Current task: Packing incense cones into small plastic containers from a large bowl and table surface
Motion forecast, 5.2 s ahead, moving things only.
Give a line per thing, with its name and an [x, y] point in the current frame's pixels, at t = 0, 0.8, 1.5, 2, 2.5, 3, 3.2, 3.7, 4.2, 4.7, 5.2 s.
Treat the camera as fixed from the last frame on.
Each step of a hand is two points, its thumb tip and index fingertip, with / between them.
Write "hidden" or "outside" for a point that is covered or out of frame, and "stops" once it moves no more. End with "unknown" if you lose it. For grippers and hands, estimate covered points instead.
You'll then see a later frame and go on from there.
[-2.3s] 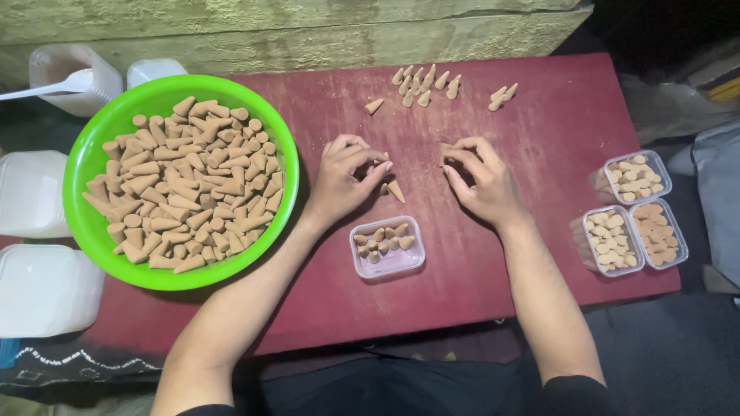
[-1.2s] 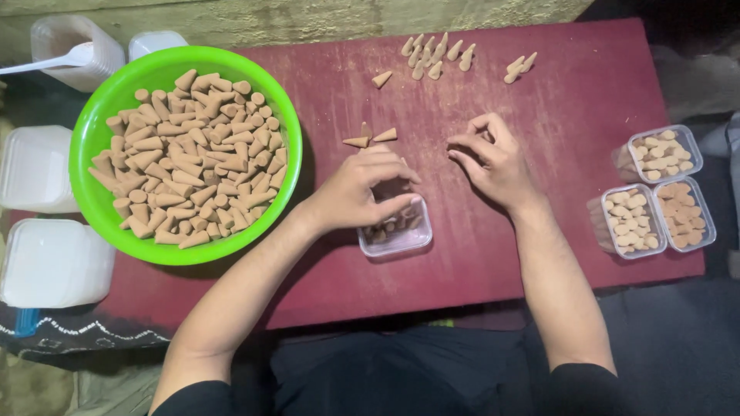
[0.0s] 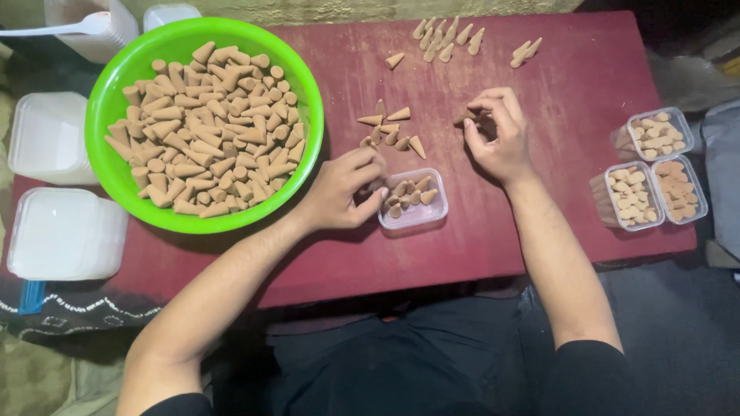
tan incense cone: [464, 117] [439, 130] [420, 148] [414, 150] [416, 149] [418, 150] [419, 150] [424, 155] stops
tan incense cone: [375, 136] [375, 136] [375, 136] [375, 136] [375, 136] [375, 136] [375, 136] [375, 136] [380, 142] [388, 149] [391, 151]
tan incense cone: [367, 142] [367, 142] [367, 142] [367, 142] [367, 142] [367, 142] [367, 142] [371, 149] [376, 156] [381, 164] [385, 165]
left hand: [390, 193]/[383, 186] [385, 197]/[386, 184] [392, 200]/[389, 185] [392, 199]/[389, 184] [393, 199]/[387, 186] [391, 198]/[390, 183] [387, 186]/[390, 169] [376, 145]/[381, 123] [377, 151]/[380, 143] [377, 154]/[383, 146] [378, 156]/[385, 149]
right hand: [467, 118]/[469, 108] [451, 148]/[460, 138] [433, 184]/[429, 184] [428, 184]/[425, 183] [424, 187]/[425, 186] [429, 196]/[427, 182] [431, 202]/[429, 181] [429, 197]/[423, 174] [446, 162]/[445, 146] [441, 160]/[440, 148] [437, 159]/[434, 147]

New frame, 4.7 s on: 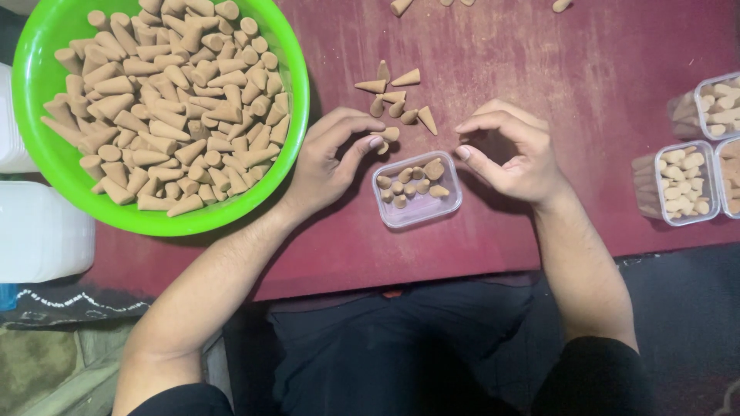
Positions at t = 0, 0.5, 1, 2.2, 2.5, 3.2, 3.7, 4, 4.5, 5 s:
tan incense cone: [390, 135] [393, 139] [396, 136] [430, 150] [429, 176] [416, 196] [411, 195] [422, 192] hidden hidden
tan incense cone: [383, 148] [387, 149] [390, 148] [406, 162] [399, 159] [390, 146] [398, 147] [397, 147] [411, 170] [435, 172]
left hand: [377, 136]/[385, 126] [379, 139]/[387, 132] [383, 141]/[387, 135] [397, 155]/[397, 150] [390, 148]/[393, 143] [383, 142]/[397, 134] [390, 148]/[393, 141] [388, 148]/[390, 140] [401, 171]/[402, 158] [408, 193]/[422, 153]
right hand: [457, 144]/[456, 130] [452, 144]/[449, 128] [443, 151]/[430, 147] [438, 154]/[441, 140] [440, 179]/[439, 173] [422, 198]/[420, 202] [425, 201]/[421, 203] [428, 196]/[422, 196] [421, 175]/[416, 161] [445, 172]/[442, 165]

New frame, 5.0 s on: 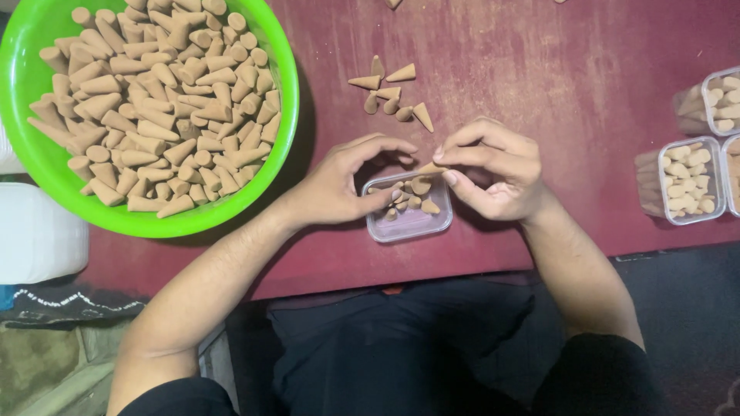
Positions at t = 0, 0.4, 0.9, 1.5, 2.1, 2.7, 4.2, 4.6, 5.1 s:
tan incense cone: [429, 170] [426, 188] [430, 197] [439, 197] [438, 208] [461, 126] [443, 124] stops
left hand: [402, 191]/[416, 150] [410, 195]/[417, 163] [409, 195]/[408, 178] [412, 196]/[413, 188] [412, 204]/[413, 197] [412, 196]/[422, 188] [400, 202]/[411, 198] [419, 207]/[418, 198] [420, 211]/[413, 190]
right hand: [440, 170]/[436, 162] [431, 192]/[430, 185] [437, 202]/[433, 197] [445, 203]/[437, 195] [445, 215]/[435, 209] [459, 124]/[457, 121] [509, 193]/[518, 192] [502, 200]/[514, 192] [499, 212]/[512, 202]

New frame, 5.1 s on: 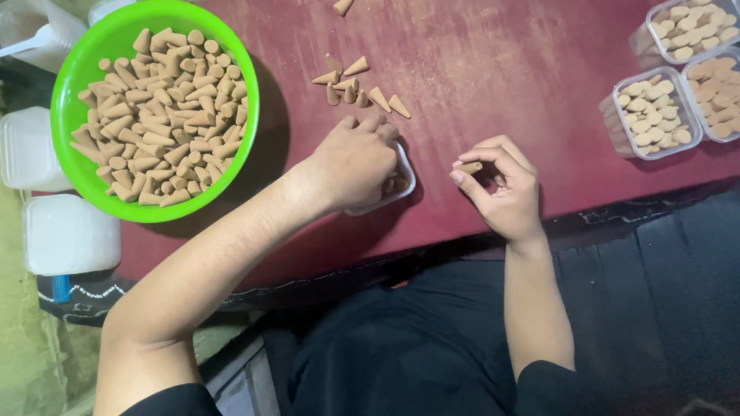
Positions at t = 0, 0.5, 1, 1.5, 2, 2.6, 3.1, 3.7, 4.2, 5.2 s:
tan incense cone: [399, 106] [399, 106] [399, 106] [399, 106] [395, 106] [401, 133] [353, 167] [339, 174] stops
tan incense cone: [468, 168] [463, 167] [414, 172] [364, 171] [363, 173] [363, 173] hidden hidden hidden hidden
tan incense cone: hidden hidden [317, 149] [313, 130] [314, 135] [313, 134] [310, 133] stops
left hand: [388, 187]/[381, 169] [380, 172]/[381, 158] [320, 160]/[327, 146] [322, 135]/[323, 125] [326, 140]/[324, 130] stops
right hand: [451, 172]/[459, 160] [447, 173]/[459, 160] [422, 174]/[421, 172] [386, 170]/[357, 165] [392, 117]/[390, 99] [404, 135]/[397, 128] [360, 164]/[350, 166] [346, 176]/[337, 172] [364, 181]/[347, 177] [375, 182]/[351, 180]

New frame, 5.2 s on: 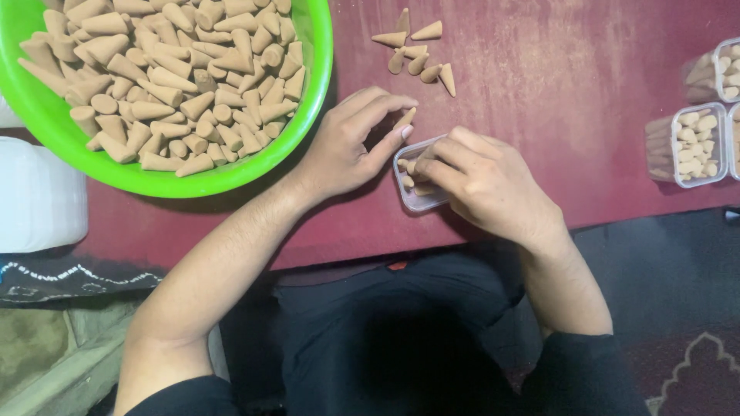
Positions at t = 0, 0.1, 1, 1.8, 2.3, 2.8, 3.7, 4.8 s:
tan incense cone: [405, 118] [405, 119] [411, 122] [459, 137] [457, 143] stops
tan incense cone: [430, 73] [430, 73] [430, 73] [430, 73] [430, 73] [430, 73] [438, 74] [410, 160]
left hand: [412, 127]/[419, 106] [412, 127]/[419, 106] [414, 129]/[423, 112] [426, 153]/[433, 139] [425, 152]/[430, 149] [416, 135]/[423, 130] [402, 114]/[407, 107] [404, 120]/[406, 113]
right hand: [448, 176]/[424, 171] [451, 176]/[426, 169] [438, 147]/[431, 141] [473, 142]/[473, 134] [468, 149]/[468, 147] [466, 148]/[461, 150] [440, 73]/[439, 67] [414, 167]/[416, 159]

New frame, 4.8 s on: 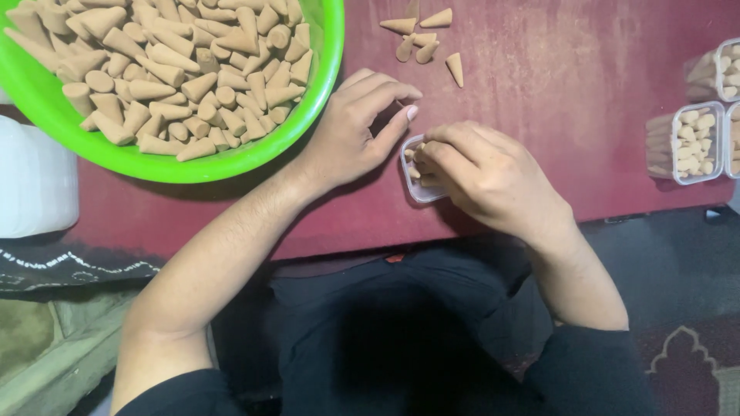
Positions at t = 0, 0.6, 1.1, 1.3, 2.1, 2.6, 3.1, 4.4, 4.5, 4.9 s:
tan incense cone: [421, 149] [412, 165] [412, 161] [413, 162] [413, 162] hidden hidden hidden hidden hidden
tan incense cone: [425, 52] [425, 52] [425, 52] [425, 52] [465, 74] [522, 166] [491, 185] [432, 187] [428, 188] [422, 186]
left hand: [415, 107]/[418, 101] [414, 109]/[417, 103] [414, 110]/[418, 103] [414, 109]/[416, 104] [426, 131]/[426, 125] [422, 168]/[421, 157] [419, 167]/[415, 152] [417, 172]/[420, 160] [413, 179]/[424, 159] [414, 191]/[428, 165]
right hand: [425, 156]/[427, 148] [431, 170]/[414, 168] [444, 157]/[426, 149] [462, 113]/[462, 103] [467, 70]/[465, 58] [520, 169]/[537, 157] [500, 192]/[512, 185] [440, 199]/[436, 197] [438, 199]/[433, 197] [431, 199]/[426, 192]

